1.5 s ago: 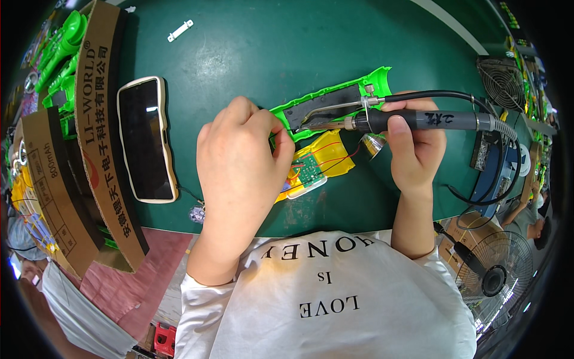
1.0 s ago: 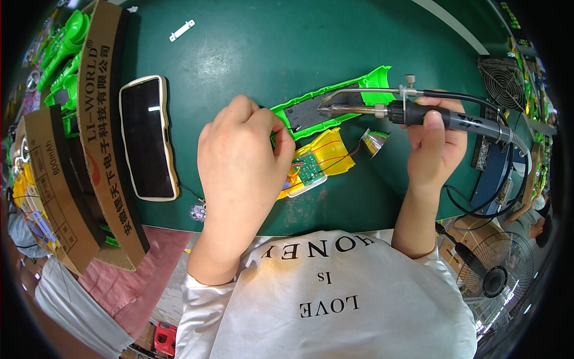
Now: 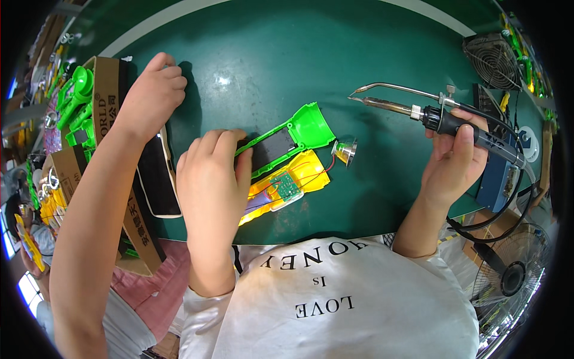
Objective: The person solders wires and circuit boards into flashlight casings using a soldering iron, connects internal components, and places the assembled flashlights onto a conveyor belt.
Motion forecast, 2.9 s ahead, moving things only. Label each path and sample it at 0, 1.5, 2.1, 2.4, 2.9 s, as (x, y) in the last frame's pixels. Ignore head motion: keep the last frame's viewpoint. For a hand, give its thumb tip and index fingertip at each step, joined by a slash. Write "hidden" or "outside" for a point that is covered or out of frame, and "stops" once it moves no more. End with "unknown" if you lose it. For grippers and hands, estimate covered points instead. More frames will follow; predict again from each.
soldering iron with solder feeder: (447, 123) (438, 128) (420, 124) (413, 136) (375, 160)
left hand: (278, 162)/(271, 146) (219, 148)/(219, 143) (294, 180)/(287, 171) (286, 171)/(285, 169) (280, 166)/(277, 161)
right hand: (466, 125)/(456, 108) (452, 128)/(443, 114) (437, 120)/(431, 107) (425, 139)/(424, 122) (358, 167)/(369, 143)

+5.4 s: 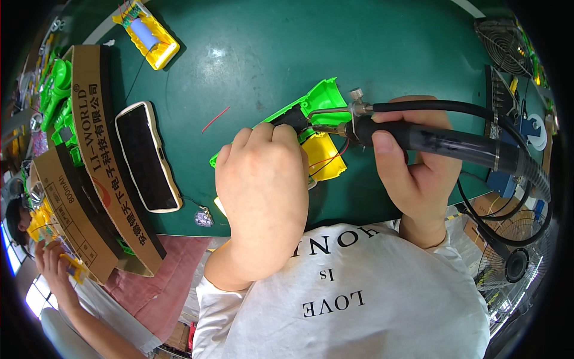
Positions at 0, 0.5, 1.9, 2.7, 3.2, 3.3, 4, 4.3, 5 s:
soldering iron with solder feeder: (399, 136) (442, 118) (463, 112) (472, 121) (487, 152) (485, 156) (456, 153) (467, 159) (480, 153)
green flashlight casing half: (287, 119) (287, 119) (276, 123) (290, 176) (287, 153) (300, 95) outside hidden hidden
yellow flashlight casing with battery and circuit board: (317, 162) (317, 162) (317, 162) (306, 172) (288, 160) (295, 119) outside outside outside
yellow flashlight casing with battery and circuit board: (146, 36) (146, 36) (146, 36) (146, 36) (146, 36) (146, 36) (146, 36) (146, 36) (334, 77)
right hand: (365, 140)/(380, 114) (457, 120)/(452, 96) (470, 114)/(472, 101) (490, 125)/(484, 104) (496, 162)/(492, 148) (494, 163)/(490, 150) (459, 160)/(456, 149) (472, 161)/(465, 148) (488, 158)/(487, 145)

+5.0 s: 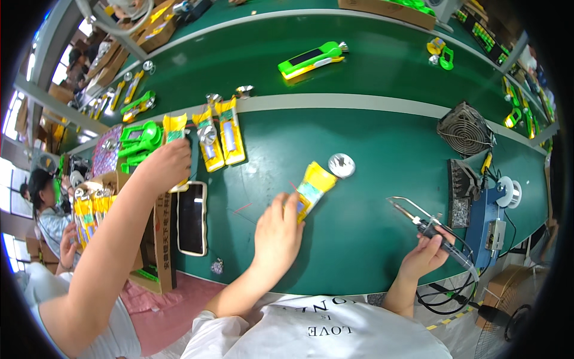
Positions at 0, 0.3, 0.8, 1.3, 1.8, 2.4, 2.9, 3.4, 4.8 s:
soldering iron with solder feeder: (432, 234) (439, 230) (441, 233) (431, 236) (435, 233) (435, 227) (437, 228) (395, 225) (369, 235)
yellow flashlight casing with battery and circuit board: (308, 193) (311, 229) stops
green flashlight casing half: hidden hidden hidden (142, 103) (151, 80) (304, 200) (282, 213) stops
silver LED reflector cup: (341, 165) (351, 204) stops
left hand: (298, 226)/(295, 196) (294, 255)/(287, 230) (255, 152)/(247, 136) (147, 127)/(144, 118) (149, 54)/(158, 46) (295, 198)/(299, 179) (284, 233)/(281, 223) (303, 231)/(301, 227) (300, 231)/(301, 226)
right hand: (439, 235)/(439, 226) (447, 235)/(444, 226) (446, 235)/(443, 226) (440, 240)/(438, 228) (444, 238)/(441, 228) (445, 230)/(441, 220) (454, 236)/(446, 220) (411, 231)/(405, 212) (369, 240)/(376, 226)

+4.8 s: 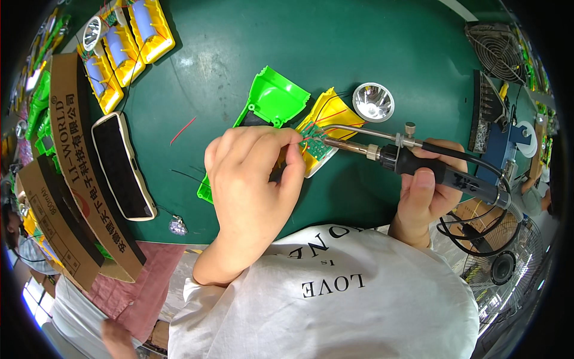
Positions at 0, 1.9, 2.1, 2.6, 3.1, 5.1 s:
soldering iron with solder feeder: (413, 163) (427, 166) (462, 144) (477, 138) (453, 154) (415, 166)
right hand: (416, 174)/(420, 147) (439, 185)/(452, 150) (467, 167)/(475, 140) (483, 154)/(487, 135) (467, 167)/(464, 148) (421, 181)/(423, 155)

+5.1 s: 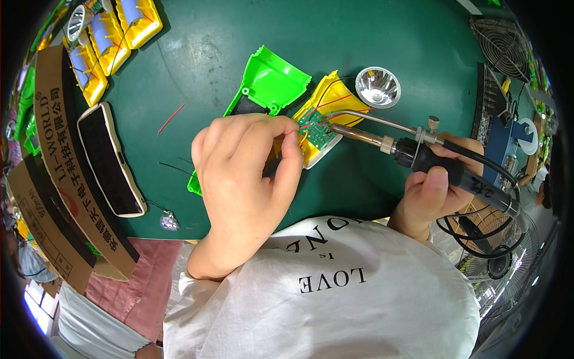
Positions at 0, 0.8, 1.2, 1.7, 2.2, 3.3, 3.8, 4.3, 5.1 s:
soldering iron with solder feeder: (423, 159) (440, 157) (439, 151) (442, 159) (439, 161) (427, 158) (426, 160) (426, 159) (437, 155)
green flashlight casing half: (251, 108) (251, 108) (238, 120) (227, 134) stops
right hand: (431, 176)/(431, 147) (452, 176)/(453, 145) (444, 161)/(448, 140) (455, 169)/(455, 141) (454, 169)/(454, 145) (433, 167)/(444, 145) (439, 176)/(440, 141) (442, 174)/(441, 140) (448, 171)/(449, 138)

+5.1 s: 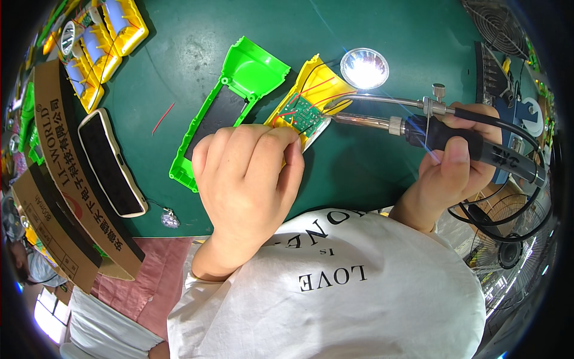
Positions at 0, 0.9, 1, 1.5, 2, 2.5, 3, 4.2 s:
soldering iron with solder feeder: (435, 134) (475, 135) (475, 138) (487, 134) (492, 123) (496, 102) (491, 100) hidden
silver LED reflector cup: (365, 68) (365, 68) (365, 68) (365, 68) (365, 68) (347, 51) (347, 44) (381, 81)
left hand: (286, 143)/(287, 139) (304, 90)/(299, 70) (308, 91)/(302, 76) (312, 91)/(309, 81) (333, 123)/(343, 113) (363, 101)/(374, 71) (340, 52)/(338, 40) (365, 88)/(355, 59)
right hand: (449, 150)/(447, 116) (490, 145)/(484, 127) (489, 145)/(483, 129) (503, 144)/(493, 123) (506, 132)/(498, 114) (509, 111)/(495, 96) (504, 110)/(491, 94) unknown

